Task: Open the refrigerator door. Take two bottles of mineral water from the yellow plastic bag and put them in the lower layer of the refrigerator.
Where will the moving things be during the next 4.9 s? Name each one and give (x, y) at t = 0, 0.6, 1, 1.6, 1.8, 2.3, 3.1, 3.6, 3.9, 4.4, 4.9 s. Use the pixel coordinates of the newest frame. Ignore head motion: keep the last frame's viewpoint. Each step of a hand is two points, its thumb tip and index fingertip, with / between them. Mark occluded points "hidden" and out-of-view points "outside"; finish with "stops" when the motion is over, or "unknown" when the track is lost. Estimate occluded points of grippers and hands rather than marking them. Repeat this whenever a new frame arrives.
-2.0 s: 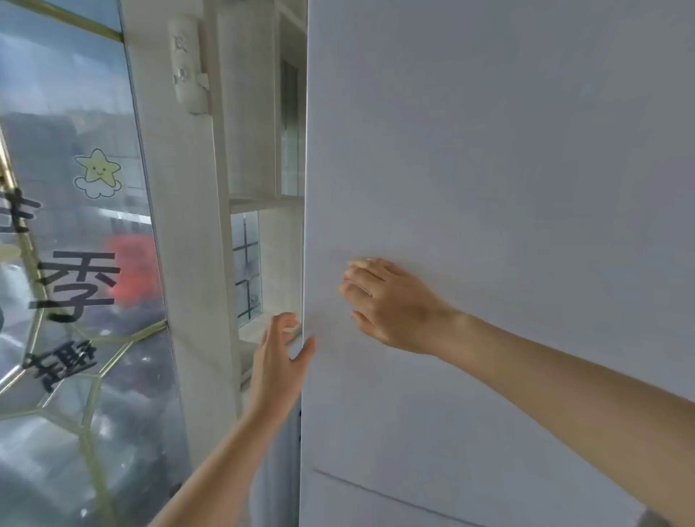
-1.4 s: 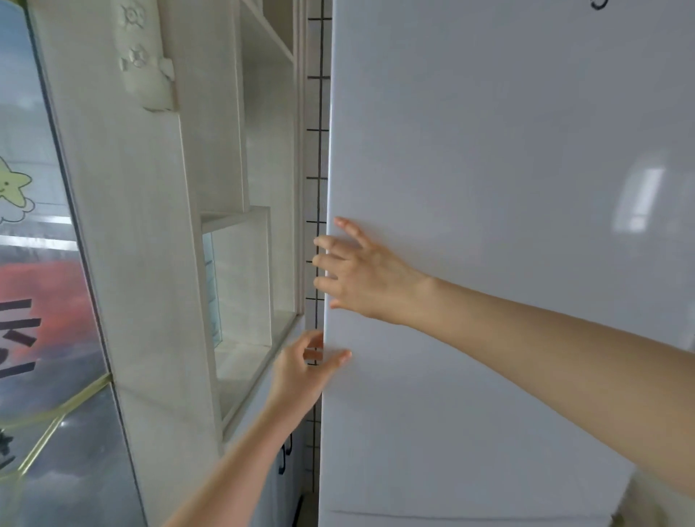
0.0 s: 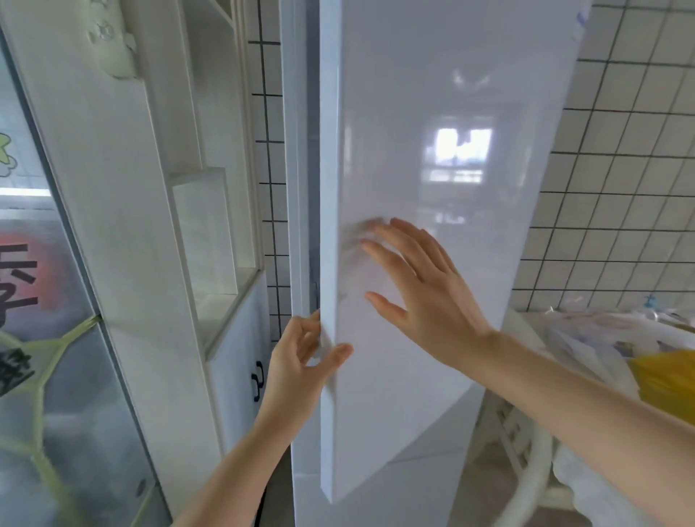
white upper refrigerator door: (434, 206) outside outside outside outside outside outside outside outside hidden hidden
yellow plastic bag: (668, 386) (668, 386) (668, 386) (668, 386) (668, 386) (668, 386) (668, 386) (668, 386) (668, 386) (668, 386) outside
left hand: (349, 351)/(329, 343) (677, 519)/(636, 422) outside outside outside outside outside outside outside outside outside
right hand: (371, 288)/(369, 241) outside outside outside outside outside outside outside outside outside outside

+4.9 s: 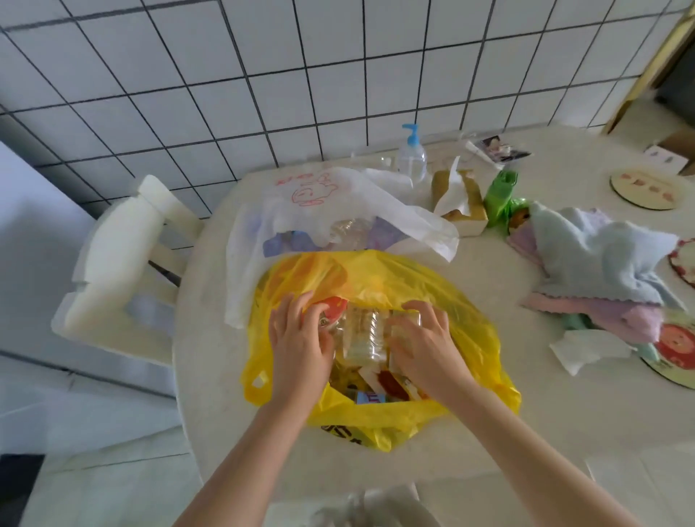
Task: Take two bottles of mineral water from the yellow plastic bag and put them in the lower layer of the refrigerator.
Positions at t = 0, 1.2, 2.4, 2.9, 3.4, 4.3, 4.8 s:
yellow plastic bag: (375, 348) (362, 333) (367, 344) (368, 347) (367, 349) (368, 341) (368, 341)
white-capped water bottle with red label: (364, 335) (364, 335) (364, 335) (364, 335) (364, 335) (365, 307) (364, 312)
left hand: (321, 335)/(324, 311) (261, 271)/(261, 269) (299, 333)/(252, 314) (314, 390)/(318, 391) (315, 383)/(322, 373) (377, 362)/(350, 316) (383, 342)/(343, 303)
right hand: (395, 339)/(388, 323) (351, 258)/(345, 249) (434, 299)/(418, 274) (437, 295)/(432, 271) (443, 303)/(437, 285) (387, 318)/(428, 294) (396, 335)/(424, 305)

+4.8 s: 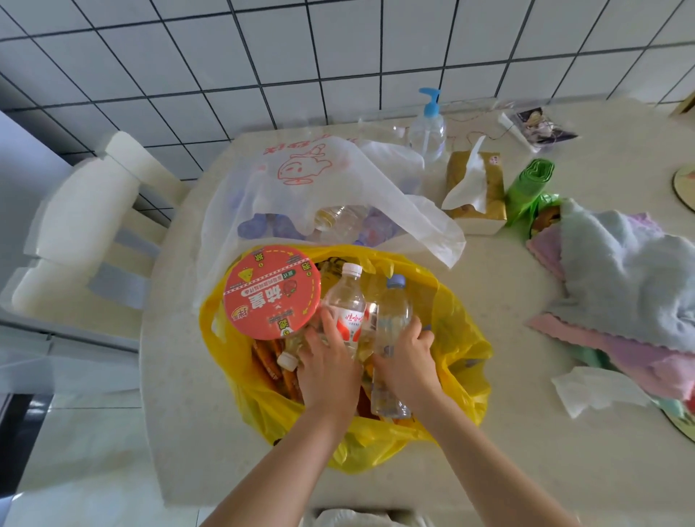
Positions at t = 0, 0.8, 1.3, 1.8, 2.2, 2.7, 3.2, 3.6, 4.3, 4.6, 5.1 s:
white-capped water bottle with red label: (342, 321) (301, 408) outside outside outside hidden outside outside outside outside outside
blue-capped water bottle: (392, 342) (376, 424) outside outside hidden hidden outside outside outside outside outside
left hand: (359, 357)/(317, 311) (327, 425)/(310, 387) outside outside outside outside outside outside outside outside outside
right hand: (374, 354)/(413, 319) (365, 430)/(382, 393) outside outside outside outside outside outside outside outside outside

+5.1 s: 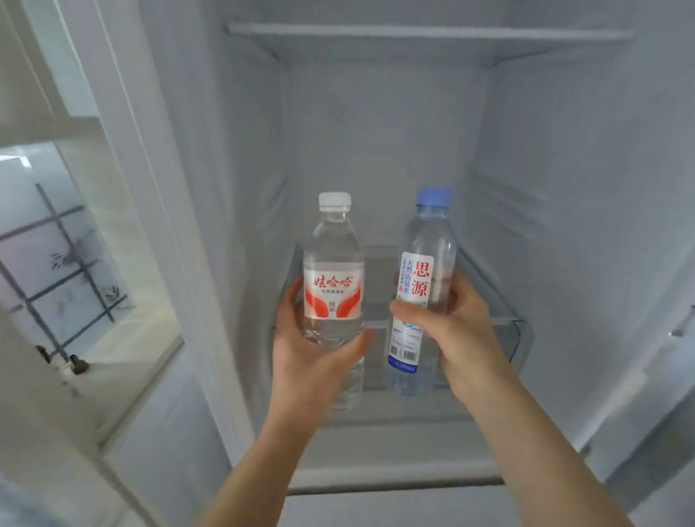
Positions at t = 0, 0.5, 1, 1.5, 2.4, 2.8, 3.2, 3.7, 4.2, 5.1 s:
white-capped water bottle with red label: (333, 299) (333, 245) (340, 245) (335, 235) (315, 201) (313, 203) (312, 197) (312, 197) hidden hidden
blue-capped water bottle: (420, 293) (402, 239) (399, 244) (385, 235) (347, 203) (347, 200) (346, 200) (346, 200) hidden hidden
left hand: (371, 338)/(319, 278) (371, 269)/(327, 233) (372, 277)/(332, 233) (355, 279)/(317, 235) (332, 222)/(317, 217) (321, 246)/(306, 226) (331, 252)/(326, 233) (433, 446)/(447, 429) outside unknown
right hand: (387, 312)/(410, 276) (383, 261)/(401, 227) (382, 277)/(404, 246) (370, 285)/(389, 252) (342, 240)/(353, 218) (348, 246)/(362, 226) (377, 258)/(381, 242) (465, 481)/(476, 446) outside unknown

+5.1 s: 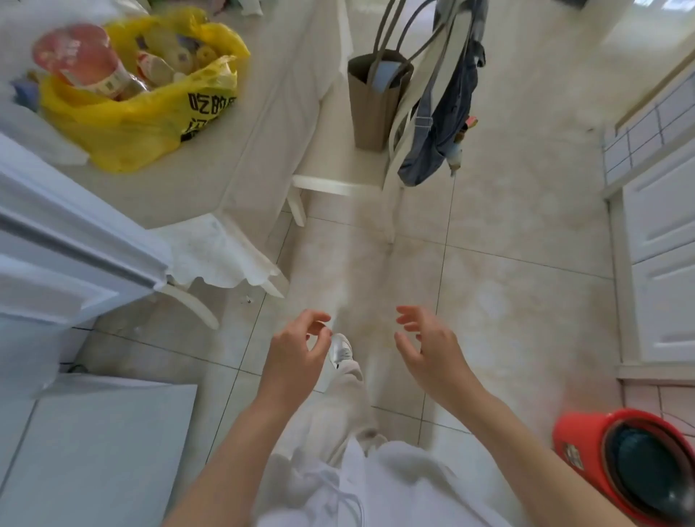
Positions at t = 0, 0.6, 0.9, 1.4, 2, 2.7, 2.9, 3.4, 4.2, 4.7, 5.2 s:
white-capped water bottle with red label: (130, 87) (130, 87) (130, 87) (130, 87) (130, 87) (132, 81) (134, 74) (129, 31) (136, 21) (144, 19) (160, 46)
white-capped water bottle with red label: (155, 68) (155, 68) (155, 68) (155, 68) (155, 68) (156, 78) (154, 77) (140, 30) (117, 1) (128, 19) (133, 31)
left hand: (325, 329)/(331, 323) (272, 153)/(274, 141) (255, 110)/(256, 103) (214, 83)/(213, 76) (128, 65)/(127, 65) (148, 83)/(142, 92) (175, 85)/(163, 85) (129, 20)/(133, 39) outside/(123, 10) outside (172, 38)/(130, 23)
right hand: (397, 333)/(396, 310) (319, 139)/(315, 129) (293, 92)/(284, 85) (246, 56)/(236, 55) (171, 34)/(165, 36) (199, 72)/(181, 79) (193, 75)/(180, 80) (154, 19)/(128, 8) outside outside (138, 27)/outside

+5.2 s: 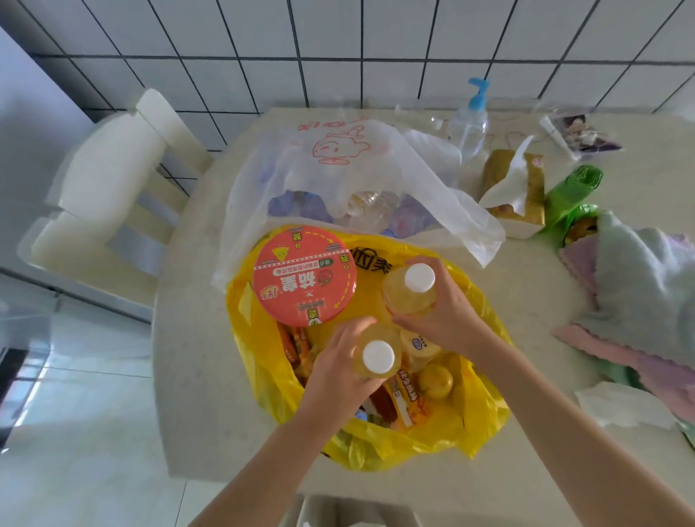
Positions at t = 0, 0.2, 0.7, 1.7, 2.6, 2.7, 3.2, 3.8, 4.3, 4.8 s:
white-capped water bottle with red label: (376, 352) (366, 357) (251, 432) outside hidden hidden outside outside outside outside
white-capped water bottle with red label: (409, 289) (412, 288) (424, 396) outside outside outside outside outside outside outside
left hand: (389, 374)/(375, 319) (380, 374)/(363, 324) (288, 491)/(237, 391) outside outside outside outside outside outside outside
right hand: (389, 318)/(408, 262) (387, 316)/(411, 264) (361, 465)/(451, 382) outside outside outside outside outside outside outside

